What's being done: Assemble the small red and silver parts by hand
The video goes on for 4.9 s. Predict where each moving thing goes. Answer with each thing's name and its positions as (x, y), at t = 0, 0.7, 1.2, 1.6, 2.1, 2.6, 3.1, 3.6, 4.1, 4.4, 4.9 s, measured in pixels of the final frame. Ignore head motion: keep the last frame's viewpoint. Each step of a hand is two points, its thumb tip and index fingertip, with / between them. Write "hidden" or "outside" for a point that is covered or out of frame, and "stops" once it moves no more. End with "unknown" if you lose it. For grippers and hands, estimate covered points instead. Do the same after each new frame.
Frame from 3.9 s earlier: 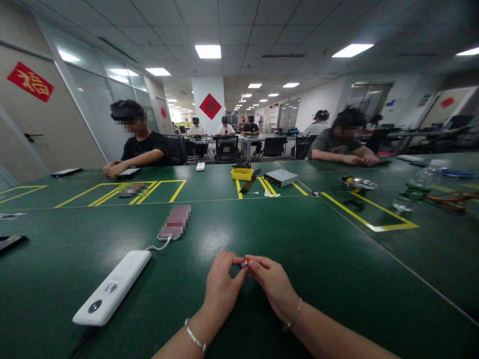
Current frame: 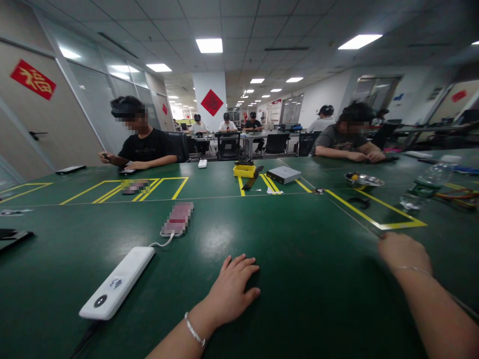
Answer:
small red plastic part: hidden (389, 249) (337, 248) (293, 247) (264, 271) (257, 259) (255, 259) (254, 261) (252, 261) stops
small silver metal part: hidden (230, 255) (231, 255) (242, 257) (242, 258) (246, 260) stops
left hand: (257, 293)/(262, 269) (236, 253)/(237, 251) (239, 255)/(236, 251) (244, 259)/(245, 254) (241, 256)/(248, 254) (247, 265)/(247, 255) (250, 268)/(253, 261) (251, 267)/(252, 262) (249, 266)/(248, 262) stops
right hand: (381, 240)/(379, 243) (315, 233)/(316, 223) (387, 247)/(393, 252) (292, 243)/(288, 238) (265, 272)/(262, 267) (256, 255)/(256, 260) (257, 256)/(253, 255) (257, 260)/(249, 251) (253, 268)/(249, 248) (251, 273)/(250, 248) (247, 285)/(249, 246)

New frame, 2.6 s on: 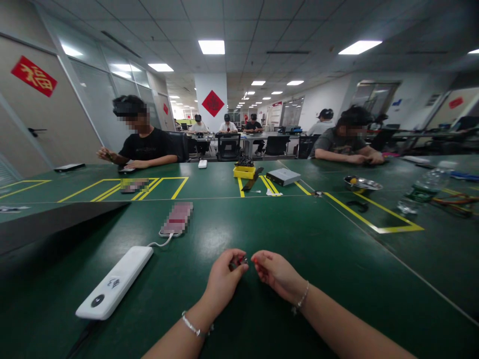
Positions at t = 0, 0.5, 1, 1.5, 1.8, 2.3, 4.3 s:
small red plastic part: (255, 260) (253, 260) (252, 262) (251, 262) (250, 262) (248, 261) (420, 268)
small silver metal part: (244, 261) (247, 264) (248, 265) (247, 264) (246, 264) (245, 264) (419, 268)
left hand: (245, 266)/(245, 256) (248, 269)/(251, 262) (249, 268)/(250, 263) (247, 268)/(247, 263) (247, 267)/(246, 263) (245, 268)/(245, 264) (234, 263)/(237, 256)
right hand: (255, 256)/(255, 262) (255, 257)/(251, 256) (255, 261)/(248, 253) (251, 270)/(247, 249) (249, 274)/(249, 249) (246, 287)/(247, 247) (355, 233)/(352, 225)

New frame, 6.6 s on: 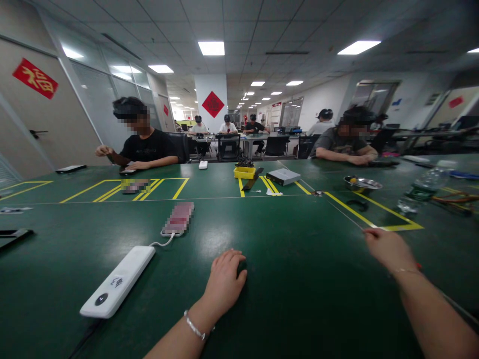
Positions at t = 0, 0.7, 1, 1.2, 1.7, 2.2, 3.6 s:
small red plastic part: (419, 267) (419, 267) (379, 262) (350, 259) (272, 249) (262, 260) (252, 261)
small silver metal part: (368, 230) (238, 252) (240, 253) (240, 255) (244, 256) (247, 262) (246, 263)
left hand: (244, 273)/(247, 261) (239, 254)/(241, 256) (239, 256)/(242, 257) (243, 259)/(243, 257) (244, 260)/(248, 264) (248, 267)/(248, 264) (242, 266)/(243, 264)
right hand: (363, 236)/(358, 236) (354, 237)/(362, 230) (387, 254)/(386, 259) (388, 257)/(383, 259) (274, 250)/(271, 250) (261, 253)/(261, 258) (258, 259)/(247, 258)

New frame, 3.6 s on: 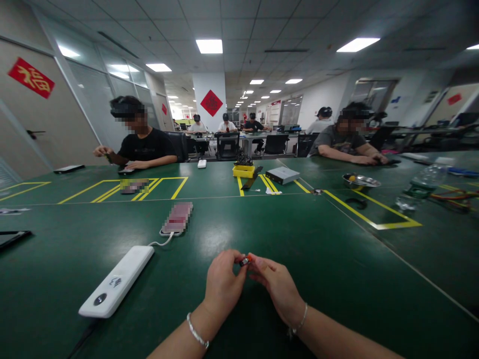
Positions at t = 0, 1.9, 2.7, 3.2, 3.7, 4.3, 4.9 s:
small red plastic part: (251, 259) (411, 262) (411, 262) (411, 262) (411, 262) (411, 262) hidden
small silver metal part: (245, 261) (415, 264) hidden hidden hidden (253, 269) (241, 257)
left hand: (242, 265)/(242, 262) (241, 269)/(244, 259) (243, 271)/(247, 259) (243, 270)/(246, 257) (244, 271)/(247, 257) (248, 275)/(254, 269) (240, 260)/(241, 253)
right hand: (257, 258)/(246, 256) (360, 229)/(354, 222) (365, 238)/(376, 227) (397, 256)/(403, 253) (374, 240)/(370, 241) (256, 268)/(253, 267) unknown

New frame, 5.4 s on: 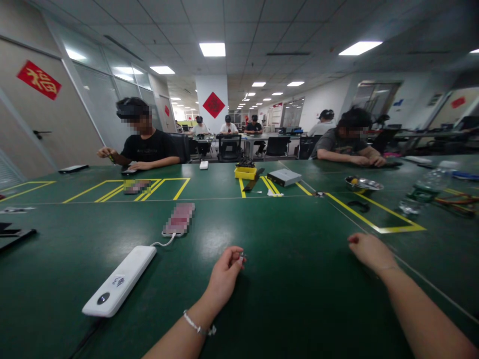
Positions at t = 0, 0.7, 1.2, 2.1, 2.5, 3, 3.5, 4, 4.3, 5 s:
small red plastic part: hidden (260, 268) (259, 267) (258, 263) (257, 264) (258, 259) (258, 261) (255, 261) (276, 244) hidden
small silver metal part: (243, 256) (243, 257) (243, 261) (248, 261) (251, 263) (253, 261) (254, 266) (252, 267) (278, 249) hidden
left hand: (242, 260)/(243, 252) (242, 259)/(246, 251) (240, 256)/(248, 257) (246, 267)/(247, 257) (250, 269)/(250, 263) (250, 269)/(252, 264) (248, 271)/(253, 269) (249, 271)/(252, 269) (248, 272)/(246, 251) (236, 264)/(237, 254)
right hand: (345, 244)/(341, 242) (260, 260)/(259, 268) (260, 267)/(259, 263) (259, 263)/(257, 264) (258, 262)/(256, 262) (259, 259)/(258, 257) (257, 259)/(253, 261) (255, 263)/(251, 263) (278, 240)/(277, 238) unknown

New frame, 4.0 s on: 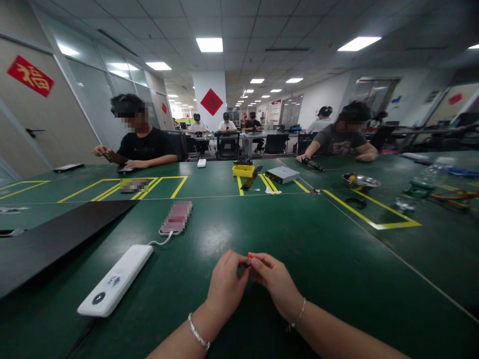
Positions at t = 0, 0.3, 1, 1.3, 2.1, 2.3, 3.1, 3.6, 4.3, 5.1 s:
small red plastic part: (250, 259) (272, 241) hidden hidden (428, 266) (428, 266) (428, 266) (428, 266) (345, 265) (256, 264)
small silver metal part: (248, 264) (274, 246) hidden hidden (428, 266) hidden hidden hidden (227, 250) (243, 261)
left hand: (246, 268)/(249, 266) (245, 269)/(243, 248) (233, 262)/(234, 252) (235, 264)/(237, 252) (246, 276)/(247, 257) (245, 276)/(248, 257) (242, 268)/(246, 258) (253, 269)/(261, 266) (225, 245)/(235, 248) (247, 267)/(243, 257)
right hand: (251, 260)/(248, 260) (275, 237)/(274, 236) unknown

